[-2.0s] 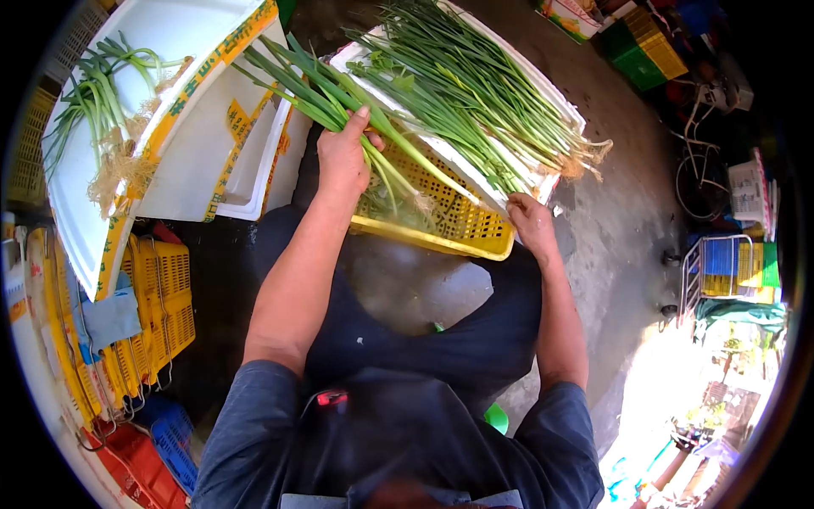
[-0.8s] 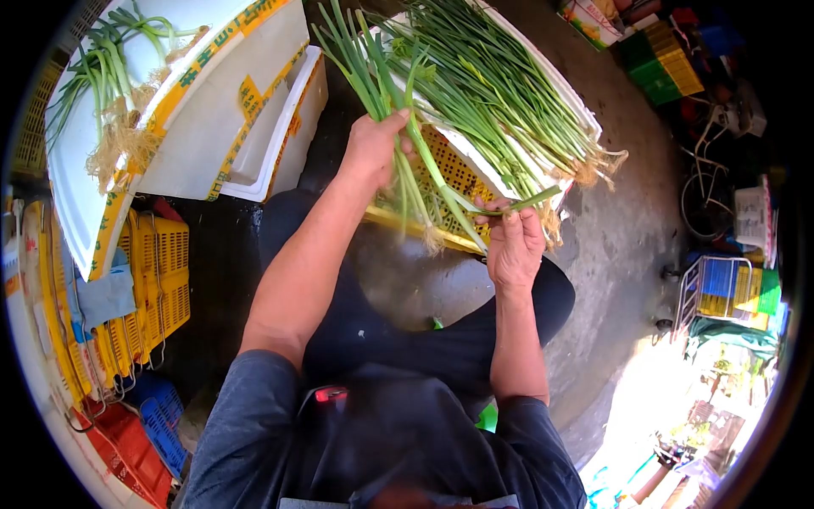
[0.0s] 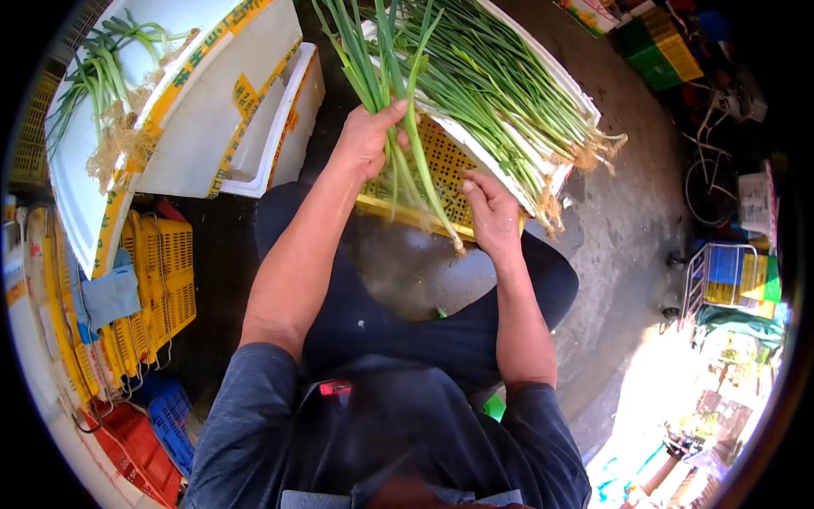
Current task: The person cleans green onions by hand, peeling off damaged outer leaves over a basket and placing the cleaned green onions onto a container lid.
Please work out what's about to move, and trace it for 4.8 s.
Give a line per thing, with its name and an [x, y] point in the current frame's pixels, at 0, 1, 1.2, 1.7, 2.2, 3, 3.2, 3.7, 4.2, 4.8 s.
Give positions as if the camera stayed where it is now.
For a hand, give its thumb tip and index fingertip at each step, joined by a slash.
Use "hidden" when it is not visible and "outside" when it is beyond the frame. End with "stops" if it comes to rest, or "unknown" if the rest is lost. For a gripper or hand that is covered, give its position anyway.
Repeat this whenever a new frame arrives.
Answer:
bunch of green onions: [388, 112] [411, 125] [413, 126] [412, 125] [371, 105] [383, 108] [392, 107] [403, 115] [389, 116] [374, 117]
thin pale green onion leaf strip: hidden hidden hidden [456, 190] [519, 235] hidden hidden hidden [509, 189] [562, 282]
left hand: [405, 102]/[405, 107] [430, 118]/[435, 120] [433, 119]/[438, 120] [427, 111]/[434, 113] [374, 77]/[379, 78] [391, 91]/[402, 90] [400, 95]/[413, 92] [424, 112]/[424, 106] [399, 101]/[404, 101] [377, 96]/[384, 96]
right hand: [465, 185]/[464, 173] [441, 182]/[433, 192] [439, 183]/[433, 193] [465, 178]/[456, 183] [554, 228]/[546, 230] [457, 194]/[452, 185] [436, 192]/[425, 193] [443, 182]/[439, 189] [502, 199]/[495, 203] [565, 287]/[556, 280]

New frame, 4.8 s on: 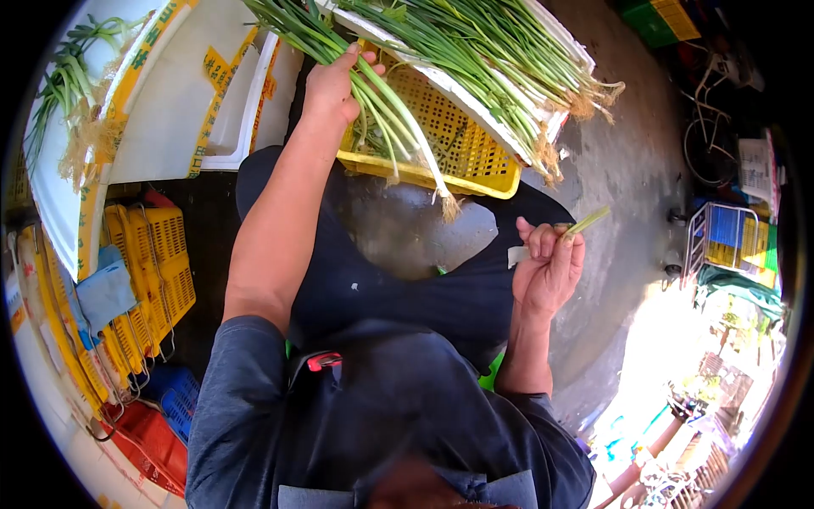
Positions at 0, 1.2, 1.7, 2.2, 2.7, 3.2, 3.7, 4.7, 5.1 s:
bunch of green onions: [350, 70] [447, 108] [446, 113] [449, 114] [457, 112] [459, 115] [462, 118] [394, 69] [388, 58]
thin pale green onion leaf strip: [563, 234] [558, 278] stops
left hand: [351, 48]/[359, 47] [454, 139]/[447, 142] [451, 144]/[441, 149] [449, 146]/[440, 148] [453, 142]/[447, 145] [455, 140]/[447, 139] [455, 145]/[448, 145] [412, 69]/[419, 64] [401, 60]/[414, 57]
right hand: [569, 237]/[558, 229] [564, 86]/[548, 68] [596, 68]/[594, 66] [550, 50]/[527, 13] [599, 90]/[593, 76] [592, 64]/[595, 42] [587, 75]/[587, 79] [388, 174]/[395, 156] [401, 171]/[401, 164]

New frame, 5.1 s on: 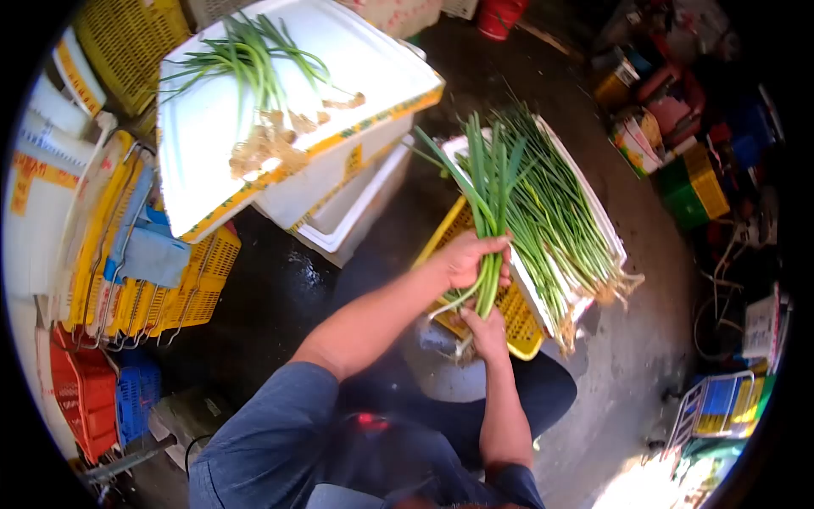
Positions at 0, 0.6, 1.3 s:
bunch of green onions: [491, 232] [521, 250] outside
left hand: [504, 240]/[510, 239] [508, 236]/[524, 245] [493, 221]/[498, 228]
right hand: [465, 314]/[465, 308] [507, 309]/[508, 305] outside

